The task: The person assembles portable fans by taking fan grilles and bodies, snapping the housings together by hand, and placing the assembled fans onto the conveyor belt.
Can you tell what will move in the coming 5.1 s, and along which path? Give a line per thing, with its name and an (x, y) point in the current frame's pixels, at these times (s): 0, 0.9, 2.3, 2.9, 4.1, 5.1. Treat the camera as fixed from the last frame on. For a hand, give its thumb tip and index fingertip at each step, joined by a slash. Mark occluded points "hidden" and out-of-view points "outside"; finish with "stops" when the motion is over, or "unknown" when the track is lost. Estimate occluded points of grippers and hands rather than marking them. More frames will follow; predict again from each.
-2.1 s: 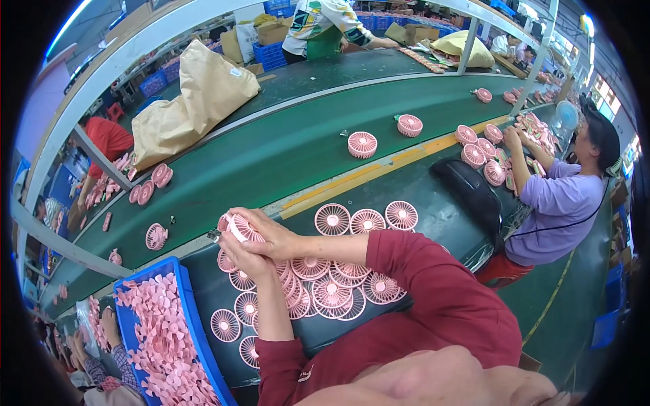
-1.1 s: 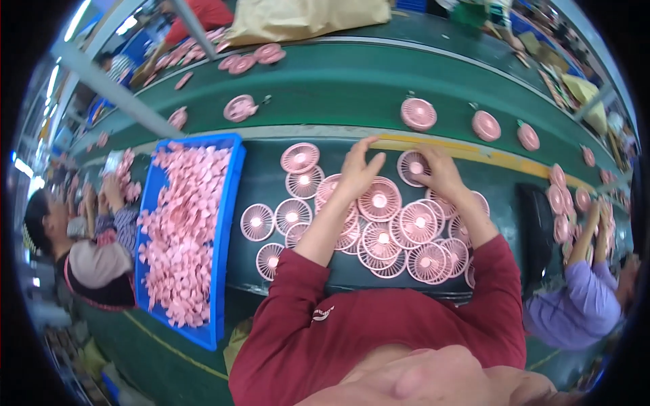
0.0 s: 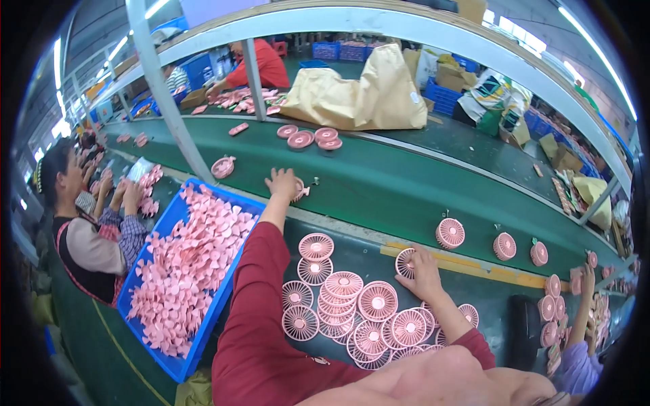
pink fan body: (296, 189) (366, 264) (411, 214) (483, 227) stops
round pink fan grille: (409, 264) (382, 255) hidden hidden hidden hidden
left hand: (293, 182)/(289, 174) (363, 231)/(384, 231) (389, 253)/(382, 235) (383, 267)/(382, 256) (382, 271)/(382, 262) (392, 275)/(390, 265)
right hand: (397, 279)/(408, 260) (367, 275)/(371, 240) (411, 215)/(420, 197) (405, 245)/(411, 235) (406, 243)/(412, 235) (405, 200)/(412, 175)

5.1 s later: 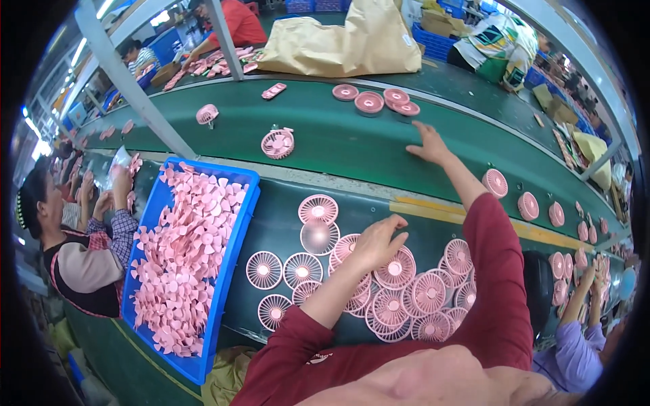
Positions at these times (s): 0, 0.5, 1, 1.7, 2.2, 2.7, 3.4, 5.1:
stack of pink fan grilles: (398, 99) (401, 104) (422, 108) (421, 111) (423, 105) (433, 109) (439, 108) hidden
right hand: (409, 149)/(414, 122) (392, 111)/(396, 97) (424, 115)/(424, 104) (419, 124)/(421, 111) (415, 114)/(423, 103) (430, 116)/(436, 105) (441, 112)/(445, 105) (410, 139)/(409, 124)

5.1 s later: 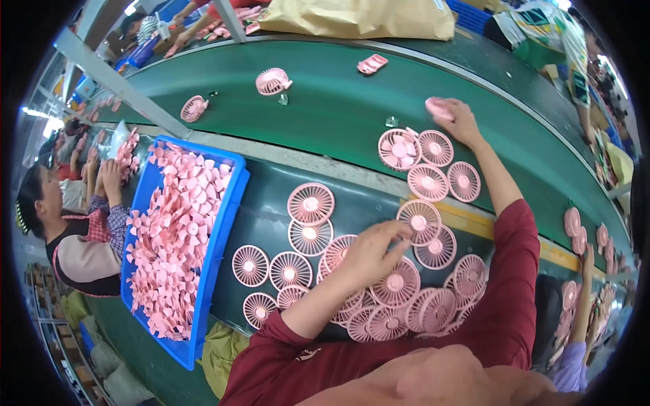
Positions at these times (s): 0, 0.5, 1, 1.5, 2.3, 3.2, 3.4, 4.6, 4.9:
pink fan body: (399, 148) (399, 148) (393, 150) (363, 150) (372, 194) (366, 191) (359, 190) (500, 177) (500, 177)
pink fan body: (272, 81) (272, 81) (272, 81) (272, 81) (272, 81) (272, 81) (272, 81) (379, 99) (392, 105)
round pink fan grille: (439, 109) (444, 204) (452, 206) (415, 204) (375, 203) hidden hidden hidden hidden
left hand: (406, 244)/(407, 232) (390, 223)/(391, 204) (390, 134)/(399, 120) (348, 132)/(348, 123) (342, 176)/(374, 167) (370, 215)/(352, 188) (352, 209)/(351, 185) (378, 117)/(375, 77) (387, 119)/(395, 90)
right hand: (436, 119)/(437, 102) (446, 216)/(438, 197) (454, 218)/(452, 209) (419, 219)/(423, 207) (378, 216)/(382, 174) (386, 189)/(350, 190) (375, 208)/(360, 175) (442, 260)/(456, 223) (425, 285)/(436, 247)

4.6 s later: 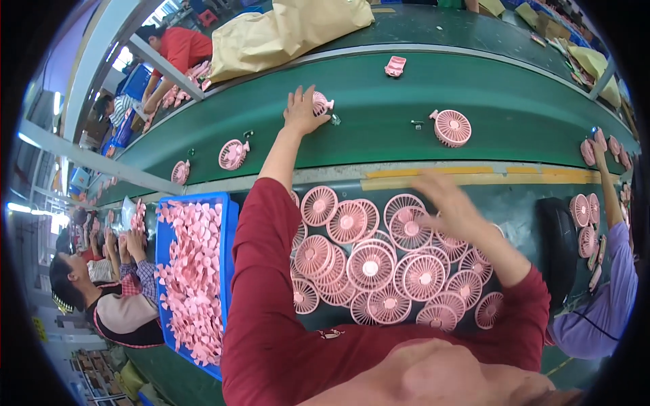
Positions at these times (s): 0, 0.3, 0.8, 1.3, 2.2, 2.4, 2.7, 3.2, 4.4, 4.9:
pink fan body: (319, 104) (331, 103) (394, 127) (423, 226) (425, 281) (442, 306) (406, 337) (431, 148) (532, 257) (532, 257)
pink fan body: (234, 154) (234, 154) (234, 154) (234, 154) (234, 154) (234, 154) (234, 154) (234, 154) (341, 171) (356, 204)
round pink fan grille: (410, 227) (409, 222) (409, 221) (404, 211) (359, 225) (363, 230) (332, 242) hidden hidden hidden
round pink fan grille: hidden hidden hidden hidden hidden (410, 217) (410, 217) (410, 217) (396, 184) (382, 225)
left hand: (324, 118)/(308, 87) (332, 117)/(327, 90) (388, 141)/(378, 99) (357, 174)/(384, 167) (328, 217)/(345, 185) (321, 220)/(341, 187) (300, 247)/(314, 204) (334, 187)/(328, 165) (321, 176)/(321, 150) (341, 200)/(335, 171)
right hand: (419, 218)/(415, 179) (412, 247)/(404, 208) (411, 239)/(407, 214) (404, 215)/(406, 176) (354, 253)/(358, 181) (354, 269)/(352, 210) (324, 265)/(317, 214) (413, 136)/(420, 110) (389, 194)/(383, 176) (380, 222)/(379, 165)

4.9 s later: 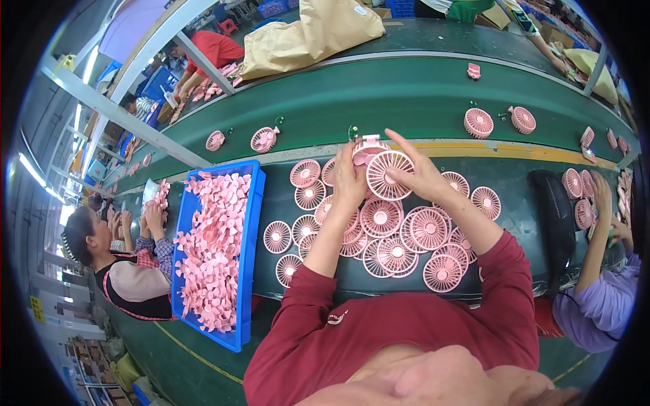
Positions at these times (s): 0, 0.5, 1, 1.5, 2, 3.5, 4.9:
pink fan body: (370, 157) (372, 161) (385, 181) (387, 177) (394, 175) (410, 119) (470, 116)
pink fan body: (264, 139) (264, 139) (264, 139) (264, 139) (264, 139) (264, 139) (380, 163)
round pink fan grille: hidden hidden hidden hidden (456, 190) (456, 190) (390, 161)
left hand: (357, 164)/(354, 139) (366, 167)/(353, 141) (382, 178)/(373, 154) (380, 174)/(371, 154) (381, 175)/(373, 157) (367, 138)/(356, 119) (358, 146)/(375, 139)
right hand: (389, 173)/(387, 131) (380, 184)/(387, 139) (381, 182)/(384, 141) (384, 178)/(390, 137) (384, 177)/(383, 144) (402, 114)/(408, 108) (376, 173)/(373, 138)

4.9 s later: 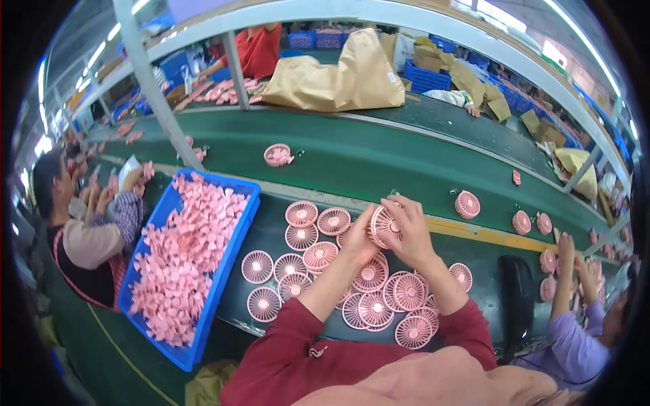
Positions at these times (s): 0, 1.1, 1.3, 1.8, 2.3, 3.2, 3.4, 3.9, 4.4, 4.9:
pink fan body: (384, 225) (425, 187) (479, 216) stops
pink fan body: (277, 155) (277, 155) (295, 155) (311, 164) (334, 174) (366, 197) (369, 194) (426, 185) (466, 189) (466, 189)
round pink fan grille: (333, 221) (333, 221) (333, 221) (335, 214) (370, 191) (354, 198) (353, 196) hidden hidden hidden
left hand: (366, 205)/(382, 202) (347, 185)/(338, 169) (306, 153)/(301, 142) (311, 158)/(306, 153) (313, 165)/(321, 162) (323, 192)/(331, 183) (323, 194)/(328, 185) (367, 234)/(366, 219) (370, 241)/(372, 230) (370, 241)/(371, 229)
right hand: (378, 234)/(386, 202) (412, 189)/(421, 167) (377, 212)/(377, 188) (334, 241)/(333, 224) (362, 190)/(361, 187) (336, 205)/(343, 181) (336, 200)/(339, 181) (401, 196)/(414, 178) (401, 223)/(404, 213) (399, 222)/(404, 212)

